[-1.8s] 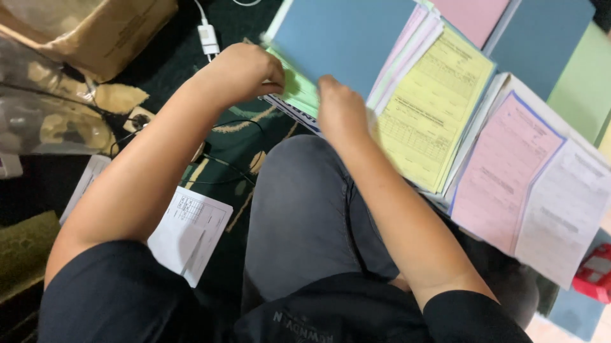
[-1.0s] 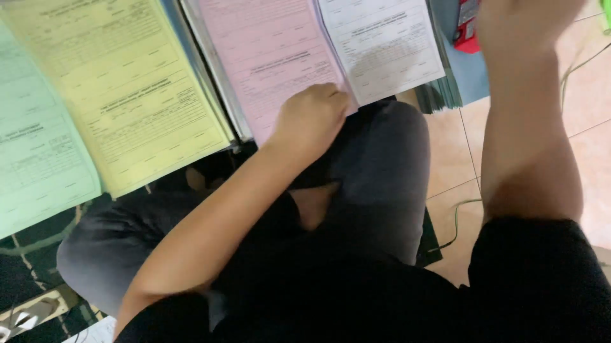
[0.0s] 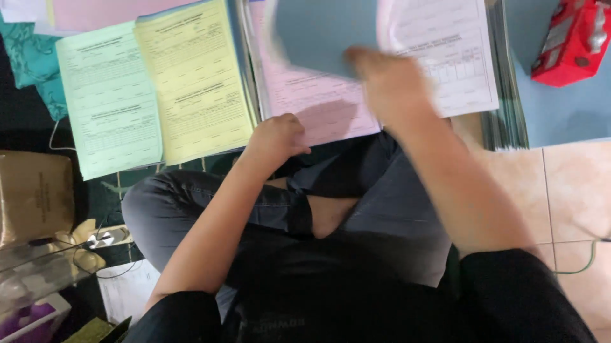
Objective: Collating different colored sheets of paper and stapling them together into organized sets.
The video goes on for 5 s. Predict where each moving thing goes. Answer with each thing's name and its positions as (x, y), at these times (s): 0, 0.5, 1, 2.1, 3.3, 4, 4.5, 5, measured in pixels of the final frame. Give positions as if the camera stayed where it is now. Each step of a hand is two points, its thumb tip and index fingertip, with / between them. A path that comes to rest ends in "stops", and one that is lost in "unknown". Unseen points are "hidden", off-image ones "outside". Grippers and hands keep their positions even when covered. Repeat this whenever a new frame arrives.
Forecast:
bundle of collated colored sheets with blue cover: (329, 29) (305, 57) (302, 64) (306, 78) (183, 98) (76, 88) (116, 68) (445, 29)
left hand: (304, 153)/(299, 137) (303, 149)/(294, 143) (306, 150)/(293, 140) (296, 145)/(294, 146) (191, 158)/(194, 161) (117, 180)/(110, 167) (87, 152)/(66, 138) (422, 141)/(416, 136)
right hand: (364, 72)/(352, 55) (334, 120)/(321, 111) (338, 130)/(321, 118) (331, 142)/(324, 126) (221, 157)/(212, 142) (118, 127)/(112, 124) (151, 95)/(164, 95) (494, 54)/(469, 31)

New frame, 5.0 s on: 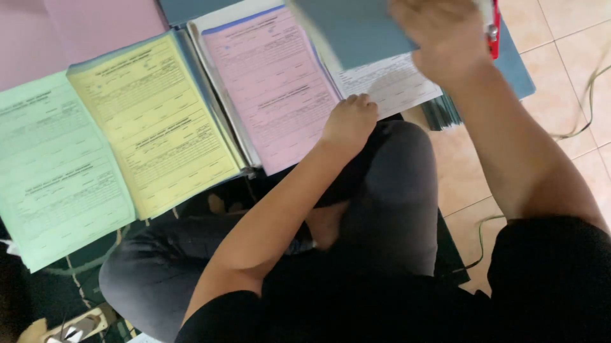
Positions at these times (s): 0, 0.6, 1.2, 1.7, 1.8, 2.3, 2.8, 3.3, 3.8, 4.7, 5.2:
bundle of collated colored sheets with blue cover: (368, 24) (368, 43) (370, 41) (373, 49) (375, 37) (269, 89) (252, 66) (136, 142) (133, 147) (135, 149) (44, 137)
left hand: (371, 120)/(365, 118) (375, 126)/(357, 122) (360, 120)/(356, 124) (376, 101)/(374, 100) (338, 120)/(334, 115) (283, 168)/(278, 173) (178, 210)/(158, 201) (176, 219)/(153, 196) (162, 204)/(160, 207) (152, 199)/(149, 205) (85, 263)/(60, 246)
right hand: (408, 37)/(387, 22) (398, 94)/(396, 95) (406, 96)/(405, 96) (401, 94)/(393, 81) (413, 78)/(409, 66) (312, 140)/(296, 131) (286, 77)/(296, 76) (191, 181)/(185, 176) (180, 202)/(178, 187) (185, 201)/(185, 182) (70, 141)/(47, 133)

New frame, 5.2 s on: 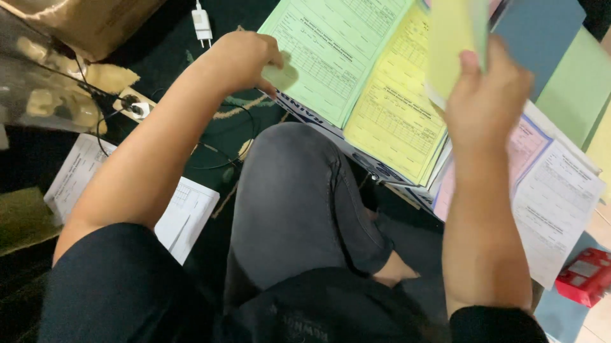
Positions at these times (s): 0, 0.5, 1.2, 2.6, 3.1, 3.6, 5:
bundle of collated colored sheets with blue cover: (458, 43) (334, 39) (609, 220) (571, 232) (547, 220) (545, 219) (505, 177)
left hand: (268, 94)/(274, 67) (260, 79)/(265, 71) (485, 244)/(501, 239) (508, 275)/(511, 268) (498, 265)/(494, 260) (554, 267)/(548, 266) (477, 216)/(470, 220)
right hand: (462, 62)/(467, 45) (316, 86)/(316, 82) outside (560, 280)/(556, 271) (528, 274)/(524, 265) (530, 276)/(532, 265) (476, 241)/(487, 232)

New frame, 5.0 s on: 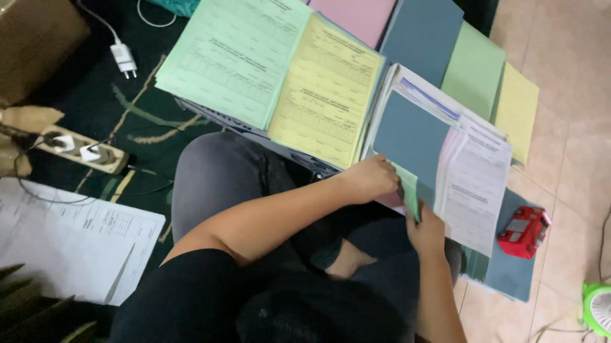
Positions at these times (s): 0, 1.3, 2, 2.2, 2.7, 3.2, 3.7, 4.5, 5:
bundle of collated colored sheets with blue cover: (412, 148) (332, 87) (307, 23) (250, 37) (279, 48) (555, 209) (497, 202) (452, 161) (438, 159)
left hand: (391, 184)/(385, 188) (291, 129)/(283, 135) (201, 103)/(200, 83) (196, 95)/(197, 86) (258, 91)/(256, 67) (462, 242)/(464, 241) (462, 239)/(457, 240) (397, 213)/(400, 207) (391, 206)/(386, 206)
right hand: (408, 211)/(417, 202) (327, 152)/(325, 138) (332, 45)/(320, 17) (255, 76)/(252, 73) (299, 70)/(302, 70) (572, 239)/(580, 215) (492, 252)/(487, 237) (452, 213)/(445, 202) (434, 218)/(426, 204)

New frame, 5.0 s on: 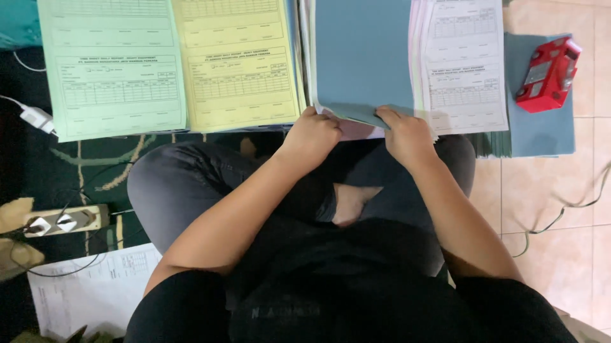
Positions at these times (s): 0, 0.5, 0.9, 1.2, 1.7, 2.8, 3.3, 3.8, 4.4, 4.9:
bundle of collated colored sheets with blue cover: (368, 57) (357, 66) (381, 48) (246, 3) (221, 54) (215, 49) (218, 51) (216, 48) (180, 9) (94, 49)
left hand: (337, 131)/(333, 134) (333, 123)/(346, 108) (230, 122)/(225, 103) (215, 144)/(203, 124) (213, 139)/(208, 118) (208, 133)/(207, 126) (203, 127)/(203, 125) (195, 122)/(195, 121) (101, 137)/(80, 115) (72, 136)/(75, 121)
right hand: (390, 124)/(376, 113) (370, 132)/(371, 121) (419, 89)/(427, 83) (293, 71)/(272, 52) (254, 117)/(242, 104) (244, 118)/(240, 109) (237, 124)/(238, 110) (237, 122)/(238, 106) (200, 32)/(198, 13) (134, 103)/(127, 103)

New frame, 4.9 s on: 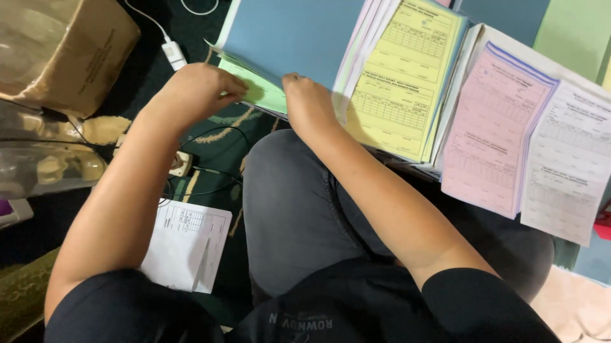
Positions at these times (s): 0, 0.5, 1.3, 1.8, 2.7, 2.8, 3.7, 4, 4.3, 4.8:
bundle of collated colored sheets with blue cover: (296, 40) (298, 46) (330, 33) outside (597, 189) (599, 188) (573, 214) (554, 214) (546, 206) (554, 195)
left hand: (232, 103)/(240, 91) (234, 105)/(237, 91) (292, 103)/(301, 85) (554, 241)/(549, 231) (529, 235)/(521, 234) (530, 230)/(520, 230) (456, 219)/(452, 201) (443, 212)/(432, 190) (448, 220)/(432, 197) (459, 232)/(452, 200)
right hand: (298, 96)/(294, 94) (298, 101)/(292, 98) (329, 76)/(335, 80) outside (578, 250)/(573, 245) (572, 251)/(573, 246) (552, 269)/(549, 248) (533, 268)/(530, 251) (527, 262)/(523, 245) (535, 254)/(533, 235)

